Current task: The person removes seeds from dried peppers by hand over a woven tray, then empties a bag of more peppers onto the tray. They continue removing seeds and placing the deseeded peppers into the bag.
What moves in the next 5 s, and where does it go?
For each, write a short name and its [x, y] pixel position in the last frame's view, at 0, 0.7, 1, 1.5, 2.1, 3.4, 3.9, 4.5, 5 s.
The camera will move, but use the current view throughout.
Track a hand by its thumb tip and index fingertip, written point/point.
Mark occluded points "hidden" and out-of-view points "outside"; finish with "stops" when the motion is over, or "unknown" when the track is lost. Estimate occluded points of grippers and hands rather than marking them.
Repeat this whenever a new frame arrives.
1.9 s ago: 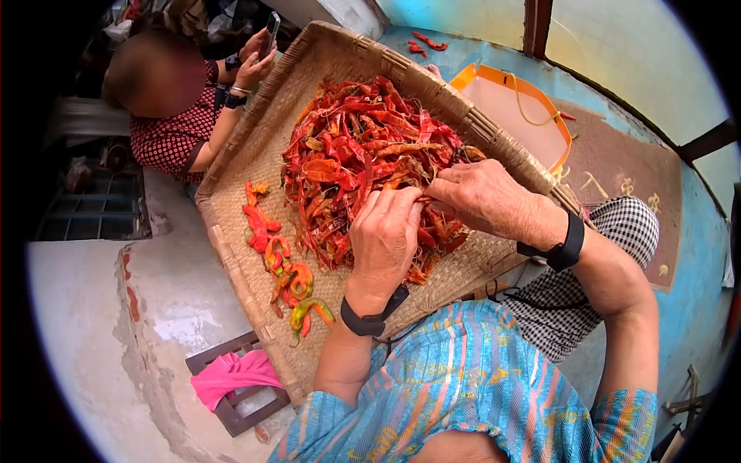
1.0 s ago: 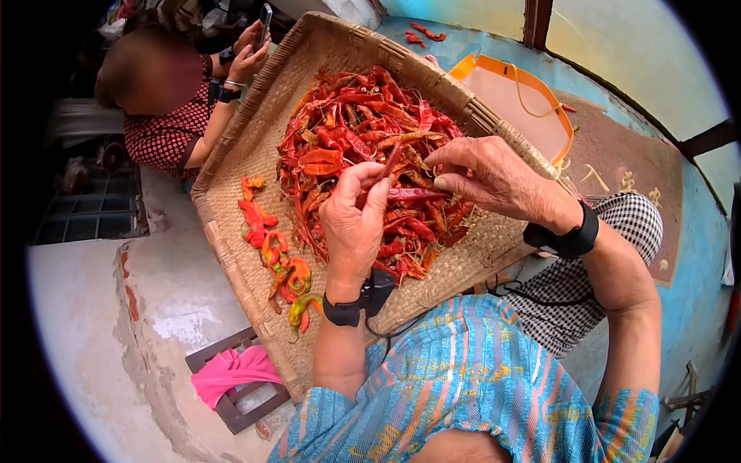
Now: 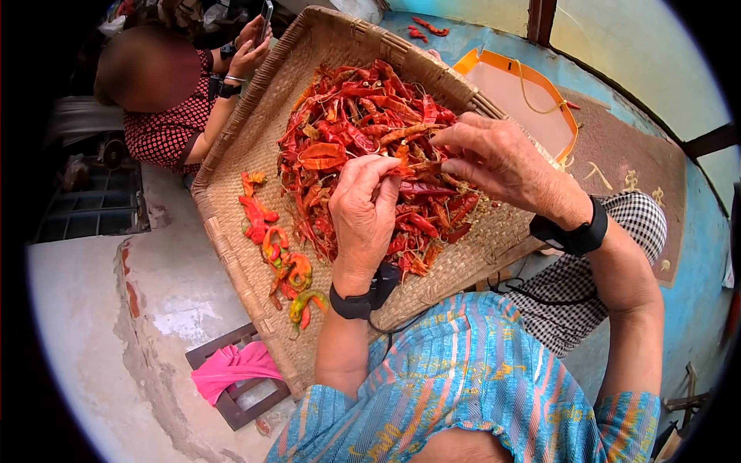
glossy crimson dried pepper: [423, 189] [486, 83] [540, 121] hidden hidden hidden hidden hidden hidden
dried red pepper: hidden hidden [427, 188] [521, 75] hidden hidden hidden hidden hidden
long dried red pepper: hidden [472, 225] [472, 225] [483, 221] [459, 174] [479, 70] hidden hidden hidden
flat orange-red dried pepper: [322, 156] [322, 156] [322, 156] [322, 156] [322, 156] [331, 156] [364, 174] [486, 67] hidden
left hand: [392, 169]/[394, 156] [397, 160]/[386, 139] [404, 163]/[398, 144] [480, 229]/[488, 214] [455, 194]/[447, 182] [318, 168]/[320, 140] [336, 164]/[332, 161] [399, 183]/[402, 164] [405, 190]/[403, 182]
right hand: [449, 161]/[444, 141] [475, 102]/[474, 115] [440, 181]/[445, 167] [525, 77]/[529, 62] [457, 190]/[463, 182] [514, 72]/[516, 69] [481, 109]/[478, 97] [478, 100]/[479, 95] [441, 191]/[448, 172]

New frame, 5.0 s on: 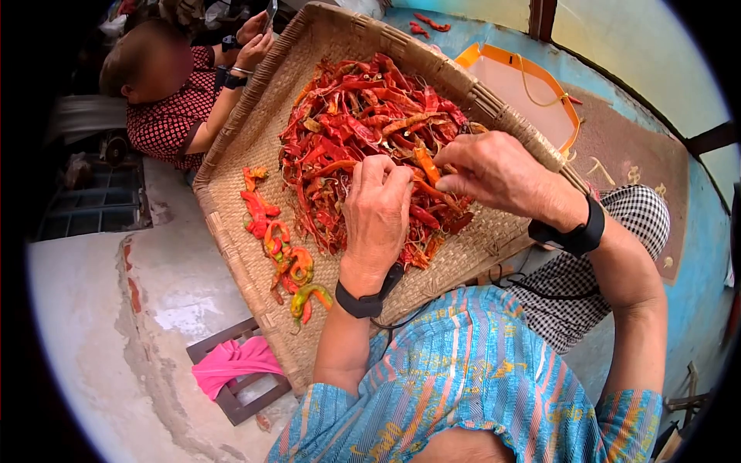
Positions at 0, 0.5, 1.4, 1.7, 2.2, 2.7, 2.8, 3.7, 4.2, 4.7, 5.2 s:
long orange dried pepper: [428, 189] [474, 52] hidden hidden hidden hidden hidden hidden hidden hidden hidden
small orange dried pepper: [426, 166] [427, 166] [505, 52] hidden hidden hidden hidden hidden hidden hidden hidden
shriveled yellow-brown pepper: hidden hidden hidden [438, 150] [465, 115] [532, 68] hidden hidden hidden hidden hidden
tan-orange dried pepper: hidden hidden hidden hidden hidden [411, 104] [411, 104] [455, 100] [531, 84] hidden hidden
thin dried red pepper: hidden hidden hidden hidden hidden hidden hidden hidden hidden [465, 154] [516, 89]
left hand: [407, 181]/[405, 172] [423, 166]/[410, 166] [443, 159]/[432, 158] [442, 158]/[431, 161] [416, 142]/[407, 135] [419, 136]/[417, 125] [426, 150]/[424, 137] [438, 140]/[436, 131] [467, 157]/[468, 142] [454, 155]/[453, 150] [468, 174]/[474, 163]
right hand: [443, 181]/[450, 163] [493, 79]/[495, 79] [507, 70]/[507, 60] [485, 100]/[487, 96] [466, 118]/[468, 123] [487, 107]/[482, 94] [466, 132]/[465, 120] [461, 130]/[459, 134] [533, 62]/[534, 46] [475, 151]/[477, 145] [520, 60]/[520, 44]

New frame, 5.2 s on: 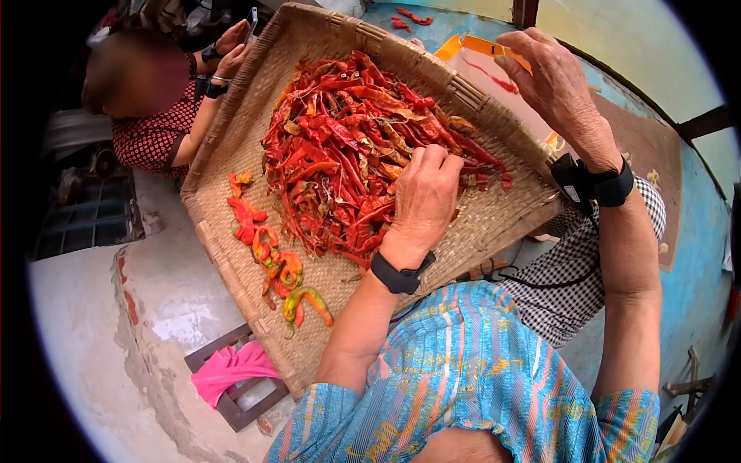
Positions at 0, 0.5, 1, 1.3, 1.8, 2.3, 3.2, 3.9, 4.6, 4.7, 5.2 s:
dark red dried pepper: hidden [435, 135] [501, 49] hidden hidden hidden hidden hidden hidden hidden hidden
curved dried red pepper: hidden hidden hidden hidden hidden hidden [461, 162] [485, 60] hidden hidden hidden
left hand: [451, 170]/[456, 158] [439, 153]/[433, 150] [458, 186]/[458, 172] [442, 163]/[439, 164] [455, 167]/[444, 159] [456, 184]/[452, 174] [439, 156]/[435, 152] [449, 190]/[446, 175] [447, 185]/[445, 175] [445, 186]/[444, 178] [443, 175]/[442, 172]
right hand: [498, 48]/[498, 32] [439, 149]/[457, 143] [501, 43]/[501, 33] [472, 117]/[467, 106] [460, 104]/[463, 102] [484, 83]/[480, 69] [461, 106]/[457, 99] [488, 55]/[487, 39] [473, 107]/[473, 98] [469, 118]/[468, 110] [476, 107]/[470, 100]

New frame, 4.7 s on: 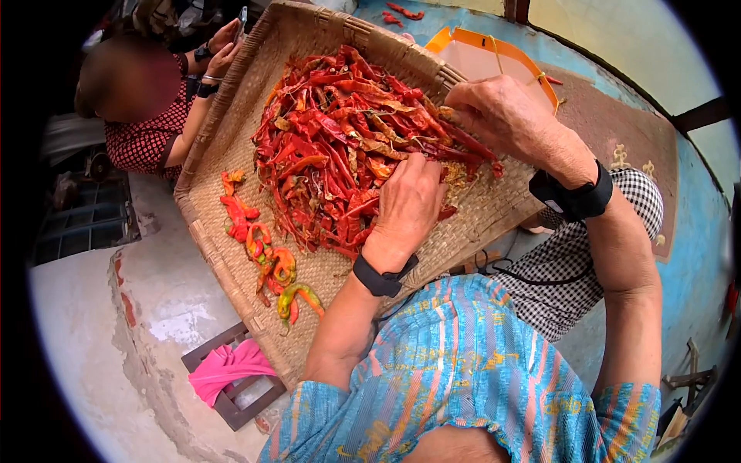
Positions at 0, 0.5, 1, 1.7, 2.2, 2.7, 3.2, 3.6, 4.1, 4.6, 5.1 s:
shriveled yellow-brown pepper: hidden hidden [576, 93] [557, 112] [542, 88] [563, 48] hidden hidden hidden hidden hidden
bright red pepper: [555, 81] [555, 81] [555, 81] [555, 81] [541, 70] [560, 27] hidden hidden hidden hidden hidden
stubby dried red pepper: hidden hidden hidden hidden hidden hidden [358, 207] [327, 228] [363, 221] [485, 70] hidden
left hand: [435, 179]/[435, 171] [433, 168]/[432, 164] [449, 222]/[450, 203] [436, 233]/[444, 219] [438, 233]/[447, 215] [440, 217]/[450, 204] [370, 211]/[362, 205] [321, 227]/[321, 220] [325, 236]/[328, 214] [318, 223]/[314, 214] [290, 169]/[280, 161]
right hand: [458, 109]/[458, 102] [465, 97]/[459, 91] [611, 28]/[606, 30] [567, 104]/[564, 101] [553, 84]/[551, 78] [569, 47]/[568, 47] [505, 99]/[490, 65] [335, 249]/[325, 223] [357, 239]/[358, 231] [492, 59]/[494, 31] [368, 198]/[359, 180]

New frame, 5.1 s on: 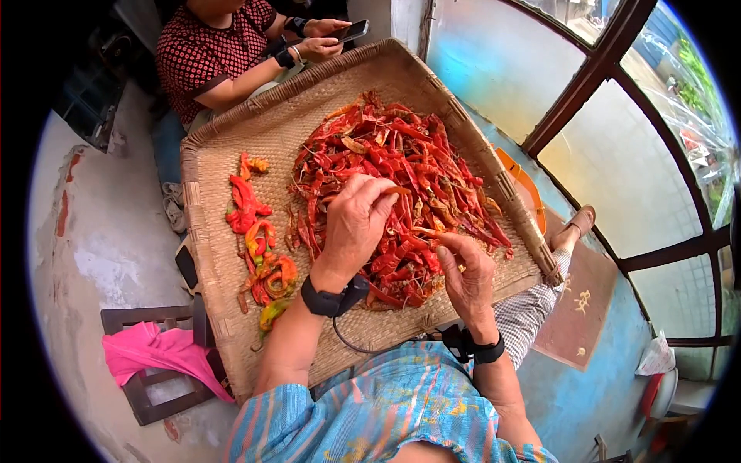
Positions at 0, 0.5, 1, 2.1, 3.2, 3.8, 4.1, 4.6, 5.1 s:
slender orange-red dried pepper: [431, 233] [528, 246] hidden hidden hidden hidden hidden hidden hidden
dried red pepper: hidden hidden hidden [434, 241] [476, 236] [440, 242] [532, 176] hidden hidden
left hand: [393, 193]/[392, 182] [423, 235]/[427, 216] [430, 226]/[426, 220] [421, 240]/[424, 222] [424, 257]/[428, 247] [434, 238]/[432, 230] [432, 250]/[432, 245] [401, 233]/[398, 207] [394, 237]/[386, 209]
right hand: [437, 247]/[441, 230] [502, 223]/[502, 215] [453, 229]/[458, 206] [445, 245]/[450, 238] [487, 245]/[489, 242] [463, 259]/[464, 253] [546, 192]/[549, 190] [426, 156]/[435, 135] [422, 248]/[407, 231]

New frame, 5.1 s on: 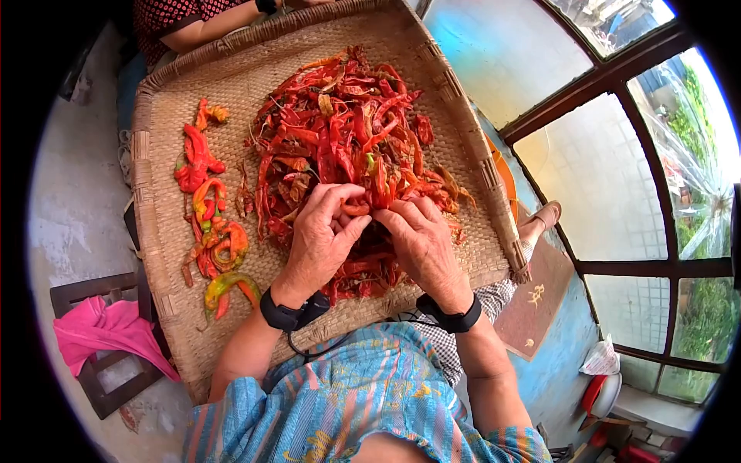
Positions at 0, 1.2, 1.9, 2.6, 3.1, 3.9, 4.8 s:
long orange-red dried pepper: [357, 210] [410, 226] hidden hidden hidden hidden hidden
pointed dried red pepper: hidden hidden hidden [410, 253] [400, 238] [417, 250] hidden
left hand: [364, 215]/[359, 182] [378, 233]/[378, 224] [396, 259]/[392, 253] [386, 258]/[390, 248] [373, 239]/[369, 236] [391, 246]/[392, 240] [398, 270]/[408, 263]
right hand: [393, 230]/[380, 210] [445, 238]/[442, 219] [416, 263]/[420, 251] [385, 272]/[399, 264] [382, 281]/[391, 267] [391, 252]/[395, 245] [480, 187]/[491, 177]

